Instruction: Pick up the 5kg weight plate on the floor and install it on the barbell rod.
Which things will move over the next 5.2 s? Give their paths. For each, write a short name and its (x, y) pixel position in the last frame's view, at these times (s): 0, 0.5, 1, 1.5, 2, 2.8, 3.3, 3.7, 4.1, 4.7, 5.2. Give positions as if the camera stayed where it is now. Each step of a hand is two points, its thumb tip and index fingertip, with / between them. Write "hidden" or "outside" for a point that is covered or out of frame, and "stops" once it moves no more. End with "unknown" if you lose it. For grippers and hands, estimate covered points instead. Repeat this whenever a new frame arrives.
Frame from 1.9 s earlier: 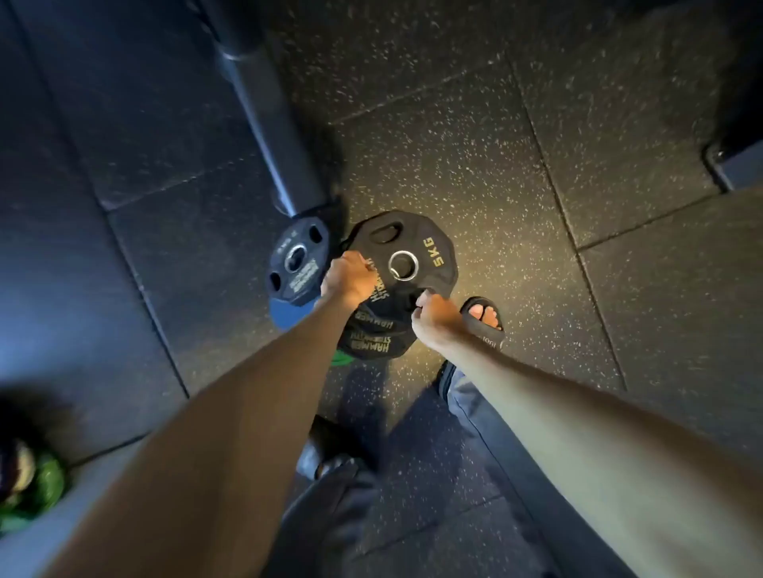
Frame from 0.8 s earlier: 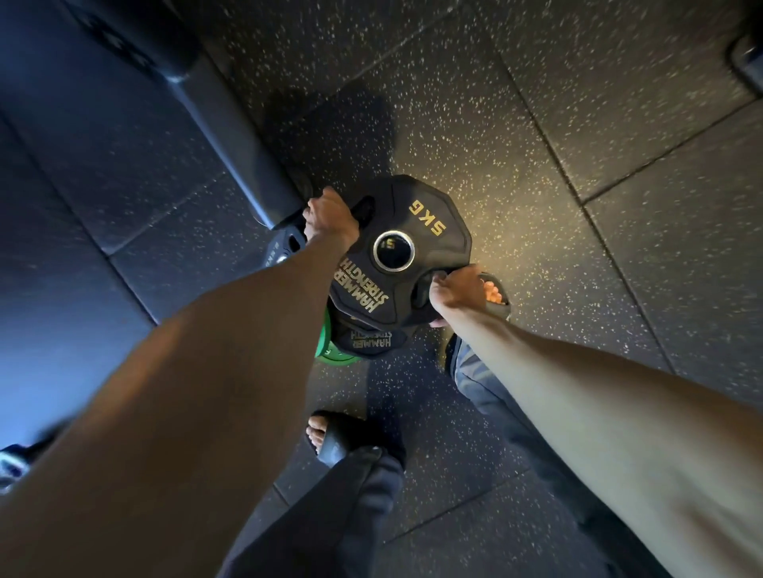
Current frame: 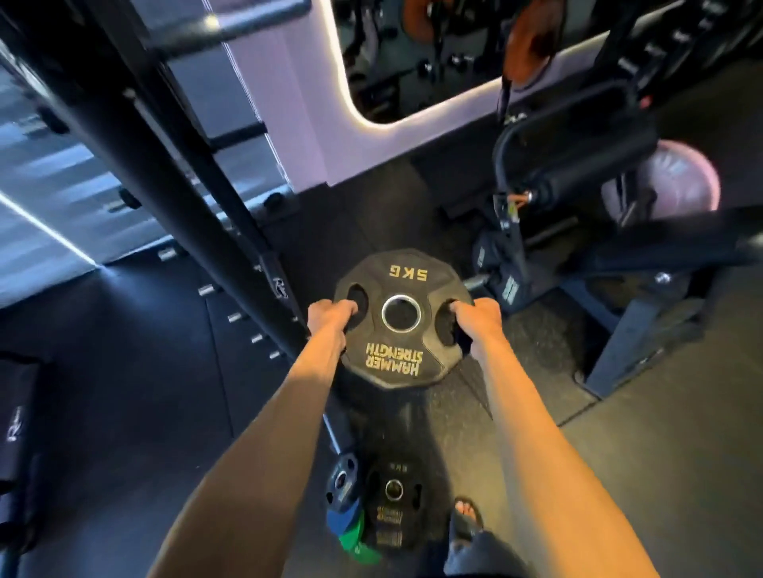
black 5kg weight plate: (401, 313) (409, 199) (390, 122) (351, 72) (285, 22) outside outside outside outside hidden hidden
left hand: (356, 312)/(350, 313) (365, 184)/(364, 189) (355, 89)/(349, 119) (322, 50)/(320, 73) outside/(260, 20) outside outside outside outside/(135, 17) (359, 164)/(363, 164) (481, 209)/(480, 217)
right hand: (450, 306)/(457, 309) (459, 168)/(461, 182) (424, 97)/(427, 110) (370, 44)/(374, 55) outside outside outside outside (146, 5)/(139, 14) (335, 162)/(338, 158) (450, 211)/(448, 212)

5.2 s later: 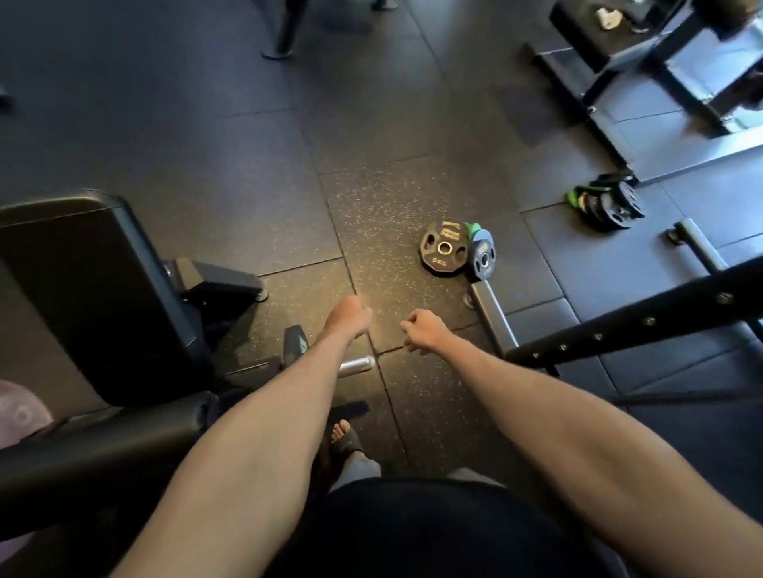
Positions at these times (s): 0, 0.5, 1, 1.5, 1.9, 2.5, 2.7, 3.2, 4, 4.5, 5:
black 5kg weight plate: (445, 248) (445, 248) (445, 248) (445, 248) (444, 251) (443, 227) (448, 213) (466, 195) (480, 362) (548, 559) outside
left hand: (364, 311)/(362, 317) (395, 232)/(396, 240) (460, 189)/(458, 192) (435, 228)/(431, 234) (429, 245)/(424, 247) (428, 219)/(426, 220) (431, 203)/(431, 201) (459, 169)/(462, 172) (504, 322)/(512, 331) (599, 522)/(598, 528) outside
right hand: (405, 324)/(404, 333) (434, 246)/(434, 257) (478, 207)/(475, 211) (462, 249)/(460, 256) (461, 259)/(458, 268) (455, 242)/(451, 256) (460, 230)/(454, 246) (461, 222)/(444, 235) (435, 373)/(418, 381) (481, 556)/(455, 545) outside

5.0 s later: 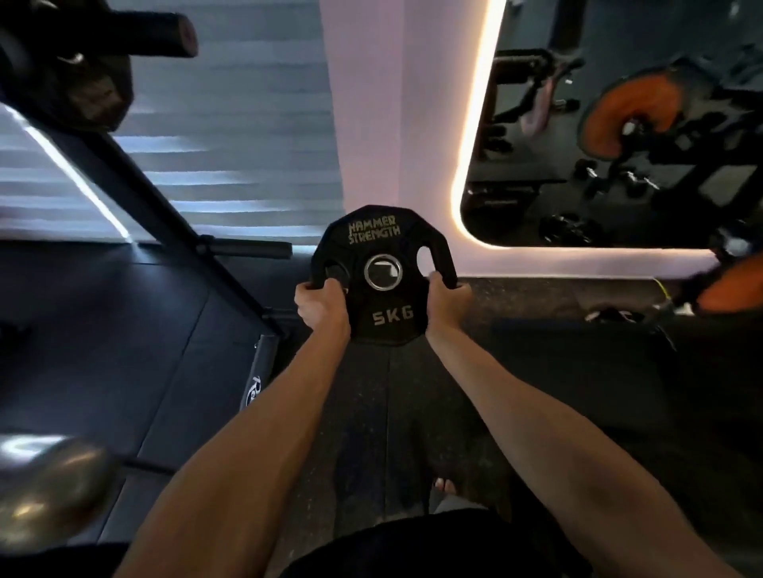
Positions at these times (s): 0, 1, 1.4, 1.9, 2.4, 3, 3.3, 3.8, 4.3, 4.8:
black 5kg weight plate: (383, 273) (234, 45) (191, 40) (144, 43) (85, 38) (99, 67) stops
left hand: (329, 285)/(320, 283) outside/(158, 44) outside/(132, 34) outside/(93, 20) outside (176, 332)/(181, 341) (337, 518)/(345, 518) outside outside outside
right hand: (431, 274)/(440, 280) (288, 59)/(289, 61) (241, 57)/(239, 61) (193, 54)/(185, 62) (147, 82)/(144, 91) (202, 300)/(216, 306) (297, 478)/(306, 463) outside outside outside

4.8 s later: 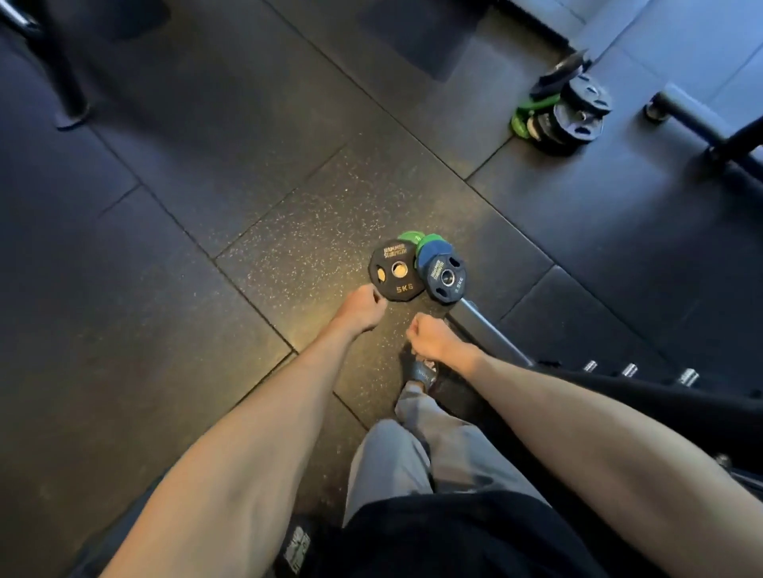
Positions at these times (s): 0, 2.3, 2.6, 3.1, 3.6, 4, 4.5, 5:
black 5kg weight plate: (399, 271) (410, 269) (438, 276) (423, 453) outside outside hidden hidden
left hand: (383, 301)/(382, 305) (408, 247)/(398, 242) (448, 241)/(450, 226) (450, 423)/(473, 410) outside unknown
right hand: (410, 331)/(412, 335) (418, 298)/(406, 310) (425, 325)/(421, 314) (406, 534)/(382, 494) outside unknown

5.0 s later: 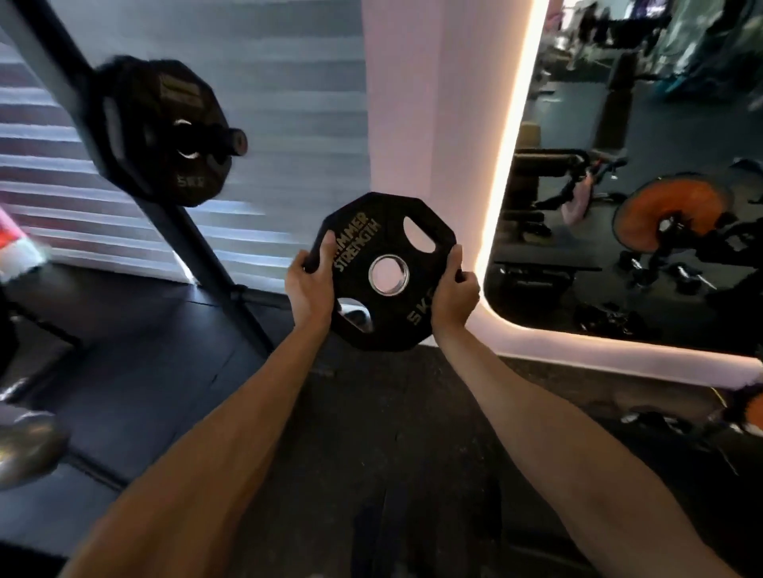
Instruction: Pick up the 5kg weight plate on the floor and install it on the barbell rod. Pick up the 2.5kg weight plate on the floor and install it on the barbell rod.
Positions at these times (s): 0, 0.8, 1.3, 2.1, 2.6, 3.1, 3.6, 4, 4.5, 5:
black 5kg weight plate: (387, 274) (278, 133) (253, 134) (217, 137) (203, 169) stops
left hand: (329, 236)/(333, 265) (212, 95)/(212, 119) (195, 111)/(206, 133) (162, 124)/(161, 149) (215, 425)/(225, 433) outside outside outside outside outside
right hand: (457, 250)/(443, 272) (323, 110)/(323, 140) (272, 110)/(275, 135) (250, 134)/(240, 150) (221, 380)/(237, 384) outside outside outside outside outside

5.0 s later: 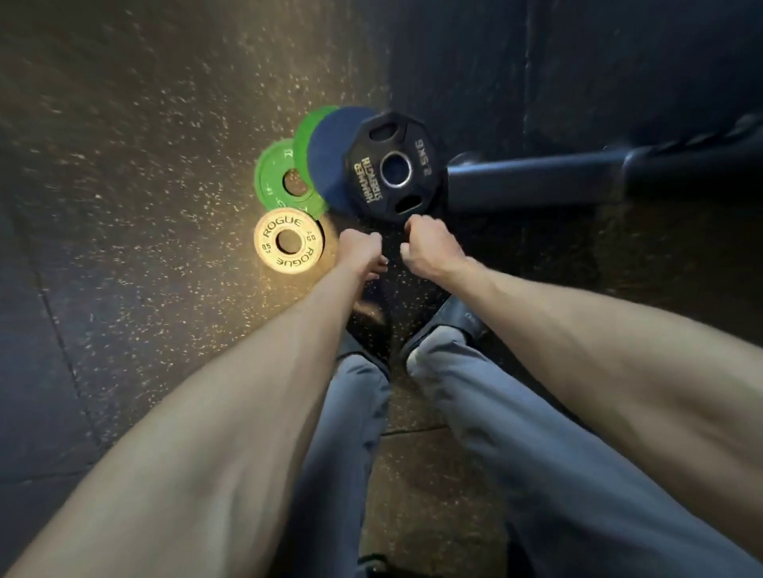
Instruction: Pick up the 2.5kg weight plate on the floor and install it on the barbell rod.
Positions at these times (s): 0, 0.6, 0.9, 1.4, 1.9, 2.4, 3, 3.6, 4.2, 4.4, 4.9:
small black 2.5kg weight plate: (395, 169) (396, 165) (389, 181) (471, 474) hidden hidden hidden hidden hidden hidden hidden
left hand: (375, 240)/(383, 250) (371, 181)/(368, 203) (387, 143)/(367, 168) (298, 306)/(309, 333) unknown
right hand: (404, 246)/(409, 235) (396, 217)/(390, 198) (388, 196)/(404, 182) unknown

